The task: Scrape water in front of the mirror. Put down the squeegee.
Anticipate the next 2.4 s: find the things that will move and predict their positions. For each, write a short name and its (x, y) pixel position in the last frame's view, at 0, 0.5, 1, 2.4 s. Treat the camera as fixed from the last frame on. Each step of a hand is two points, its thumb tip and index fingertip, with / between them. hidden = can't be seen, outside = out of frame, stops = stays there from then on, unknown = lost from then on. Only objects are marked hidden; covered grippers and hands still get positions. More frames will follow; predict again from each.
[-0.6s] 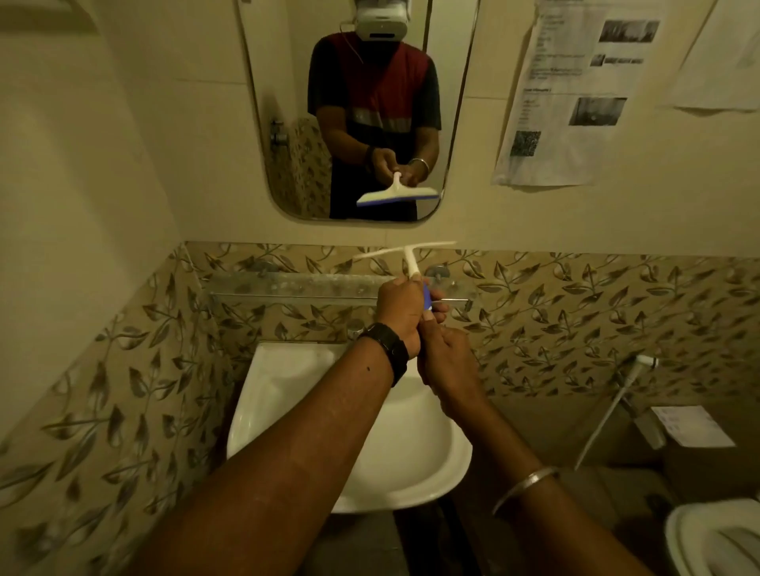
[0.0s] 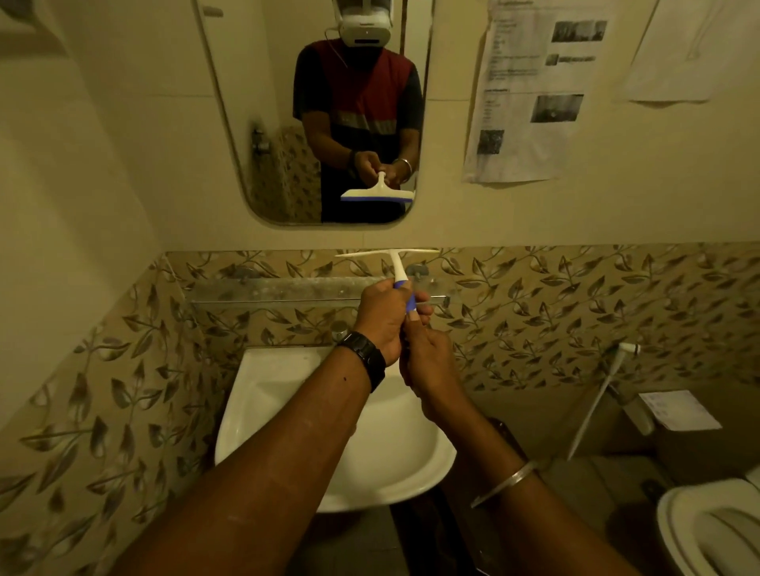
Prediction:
white squeegee with blue handle: (400, 273) (526, 293) (570, 353) (496, 480)
left hand: (407, 285)/(417, 285) (531, 315)/(541, 311) (575, 375)/(573, 363) (498, 493)/(493, 488)
right hand: (415, 311)/(395, 351) (532, 345)/(515, 364) (574, 416)/(571, 408) (504, 528)/(506, 524)

